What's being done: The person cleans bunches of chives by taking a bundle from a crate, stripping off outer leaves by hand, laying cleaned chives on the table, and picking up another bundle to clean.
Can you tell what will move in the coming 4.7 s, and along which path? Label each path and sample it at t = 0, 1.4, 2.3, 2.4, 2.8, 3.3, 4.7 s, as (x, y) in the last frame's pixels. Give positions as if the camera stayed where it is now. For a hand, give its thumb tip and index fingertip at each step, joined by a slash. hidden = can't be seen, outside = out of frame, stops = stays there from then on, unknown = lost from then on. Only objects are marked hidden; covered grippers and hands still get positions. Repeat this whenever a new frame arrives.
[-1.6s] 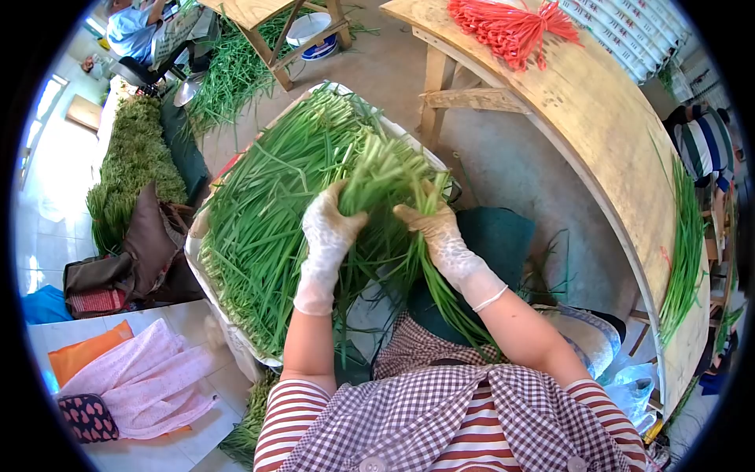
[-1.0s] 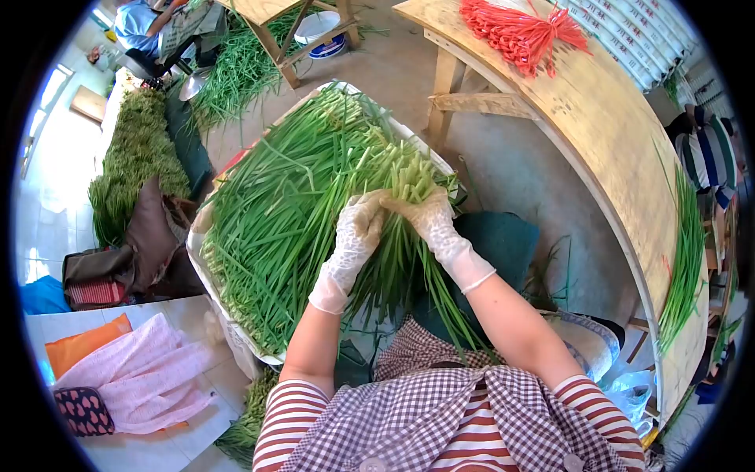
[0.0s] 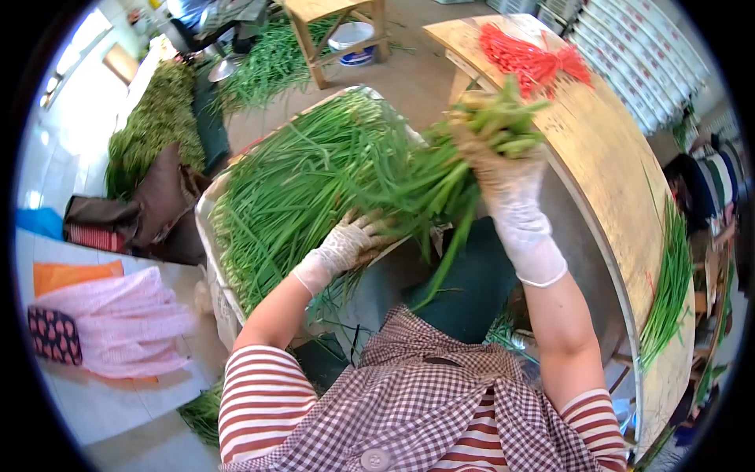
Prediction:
large bunch of green chives: (454, 171) (732, 175) (612, 252) (622, 284) (576, 262) (582, 277) (567, 271)

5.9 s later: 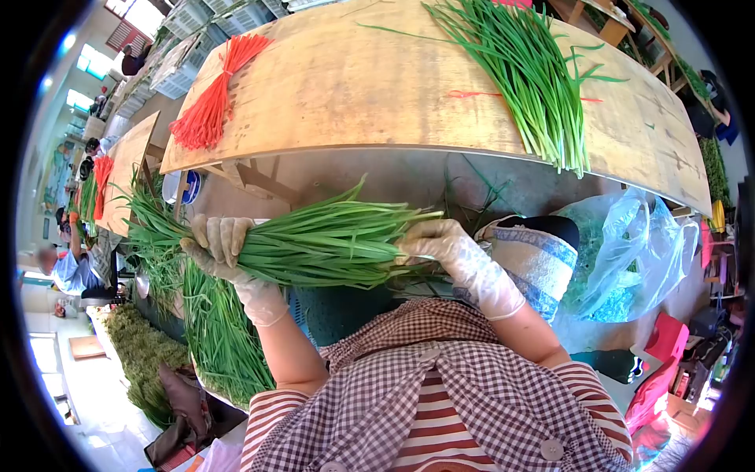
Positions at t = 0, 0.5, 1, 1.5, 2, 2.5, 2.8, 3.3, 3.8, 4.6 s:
large bunch of green chives: (309, 242) (305, 247) (284, 257) (315, 235) (316, 230) (320, 233) (298, 234) (317, 225) (305, 225) (304, 219)
left hand: (183, 241)/(201, 244) (170, 265)/(187, 263) (157, 264)/(177, 266) (203, 225)/(219, 238) (201, 231)/(217, 241) (204, 227)/(222, 239) (189, 239)/(203, 248) (199, 221)/(217, 236) (186, 227)/(207, 236) (183, 210)/(199, 216)
right hand: (404, 255)/(402, 252) (444, 231)/(442, 212) (453, 226)/(454, 209) (435, 214)/(424, 204) (415, 226)/(409, 211) (420, 203)/(408, 208) (488, 189)/(483, 182) (437, 218)/(430, 210) (406, 258)/(400, 240) (462, 251)/(449, 246)

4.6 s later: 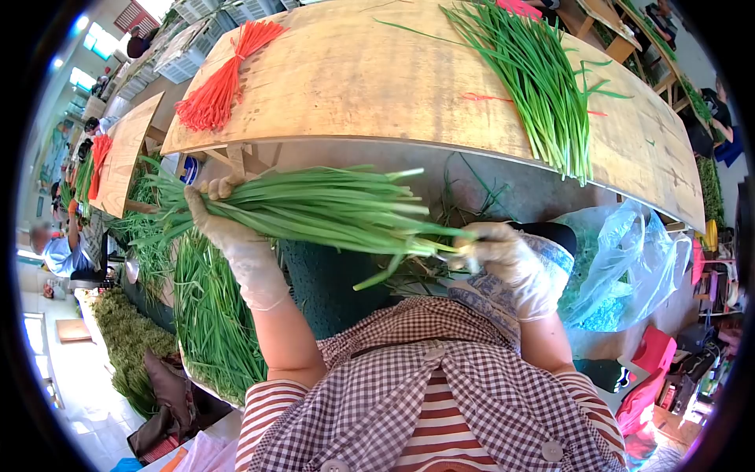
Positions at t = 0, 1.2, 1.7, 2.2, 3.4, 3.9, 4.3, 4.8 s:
large bunch of green chives: (313, 206) (299, 177) (296, 176) (307, 181) (299, 182) (330, 136) (341, 74) (315, 173)
left hand: (187, 188)/(204, 195) (202, 195)/(212, 192) (199, 192)/(209, 180) (207, 188)/(216, 179) (171, 197)/(175, 209) (192, 145)/(200, 141) (187, 110)/(190, 108) (151, 115)/(162, 139)
right hand: (470, 247)/(457, 242) (433, 217)/(435, 186) (446, 209)/(447, 200) (441, 186)/(438, 180) (470, 227)/(470, 205) (434, 193)/(423, 184) (425, 195)/(433, 171) (396, 222)/(387, 208)

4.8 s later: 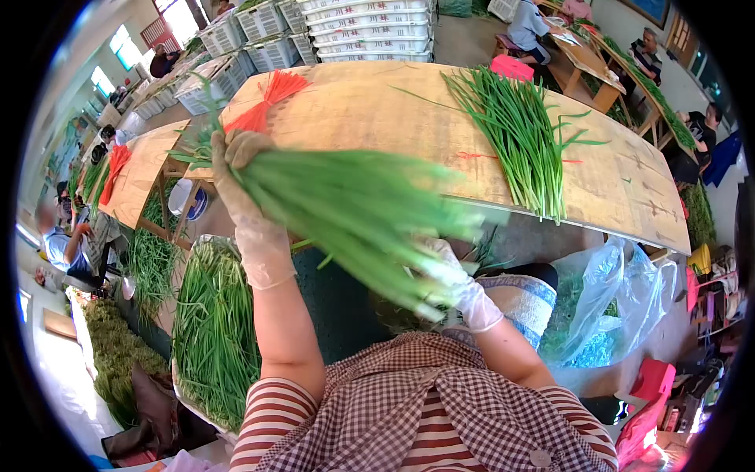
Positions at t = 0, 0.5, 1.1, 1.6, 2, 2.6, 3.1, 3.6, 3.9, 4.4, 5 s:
large bunch of green chives: (342, 206) (317, 247) (321, 269) (339, 150) (361, 102) (379, 110) stops
small handful of green chives: hidden hidden hidden hidden hidden (350, 181) (317, 161) (337, 178) (343, 177) (328, 177) (311, 166)
left hand: (218, 134)/(226, 156) (177, 193)/(194, 203) (183, 208)/(189, 208) (266, 51)/(276, 64) (267, 156)/(269, 154) (350, 200)/(359, 201) (338, 178)/(342, 187) (358, 194)/(356, 206) (363, 196)/(362, 205) (355, 193)/(355, 199) (333, 184)/(336, 186)
right hand: (399, 256)/(391, 245) (446, 252)/(438, 243) (403, 233)/(391, 208) (368, 199)/(379, 120) (423, 150)/(433, 132) (369, 235)/(368, 236) (389, 178)/(400, 178) (378, 209)/(381, 211) (375, 215)/(381, 218) (391, 247)/(401, 225) (396, 229)/(403, 219)

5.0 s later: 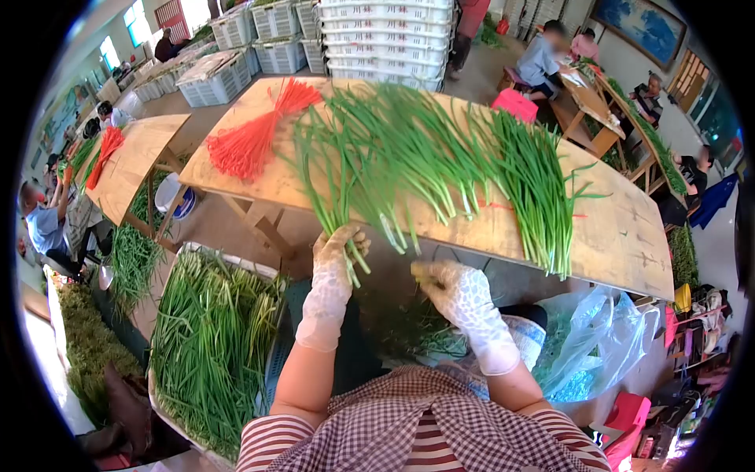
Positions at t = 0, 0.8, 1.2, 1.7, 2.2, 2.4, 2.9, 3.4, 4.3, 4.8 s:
small handful of green chives: (330, 201) (347, 203) (353, 209) (354, 226) (363, 223) (350, 222) (333, 210) (330, 213) (341, 190) (350, 209)
left hand: (353, 224)/(355, 226) (376, 229)/(375, 225) (368, 235)/(374, 233) (372, 251)/(379, 252) (381, 253)/(386, 257) (373, 245)/(379, 249) (354, 229)/(361, 238) (354, 234)/(361, 242) (362, 204)/(377, 208) (379, 231)/(379, 240)
right hand: (418, 281)/(425, 271) (400, 230)/(418, 225) (428, 282)/(436, 276) (395, 272)/(393, 267) (394, 266)/(392, 269) (397, 286)/(400, 286) (408, 253)/(404, 253) (403, 258)/(415, 240) (442, 268)/(450, 260) (461, 192)/(463, 195)

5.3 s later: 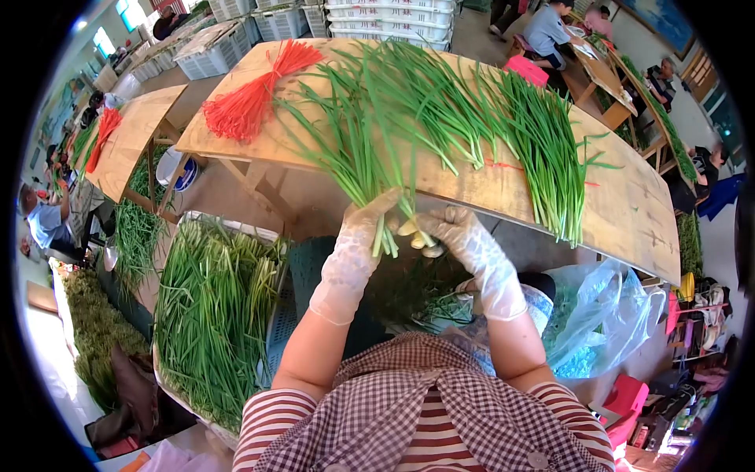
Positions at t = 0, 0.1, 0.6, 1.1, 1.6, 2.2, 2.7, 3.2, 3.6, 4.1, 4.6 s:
small handful of green chives: (360, 168) (367, 174) (356, 169) (359, 175) (317, 152) (362, 161) (375, 158) (378, 170) (309, 141) (343, 166) (332, 107)
left hand: (395, 192)/(396, 192) (400, 201)/(399, 199) (394, 199)/(391, 196) (396, 211)/(397, 205) (357, 175)/(357, 165) (398, 189)/(400, 188) (416, 189)/(411, 183) (416, 208)/(405, 199) (330, 159)/(344, 138) (388, 196)/(381, 194) (378, 126)/(376, 106)
right hand: (419, 213)/(411, 221) (415, 221)/(412, 220) (436, 255)/(428, 263) (420, 240)/(425, 231) (442, 277)/(450, 275) (466, 194)/(473, 194) (455, 176)/(457, 175) (428, 229)/(427, 225) (430, 272)/(429, 274) (416, 229)/(416, 228) (426, 258)/(431, 250)

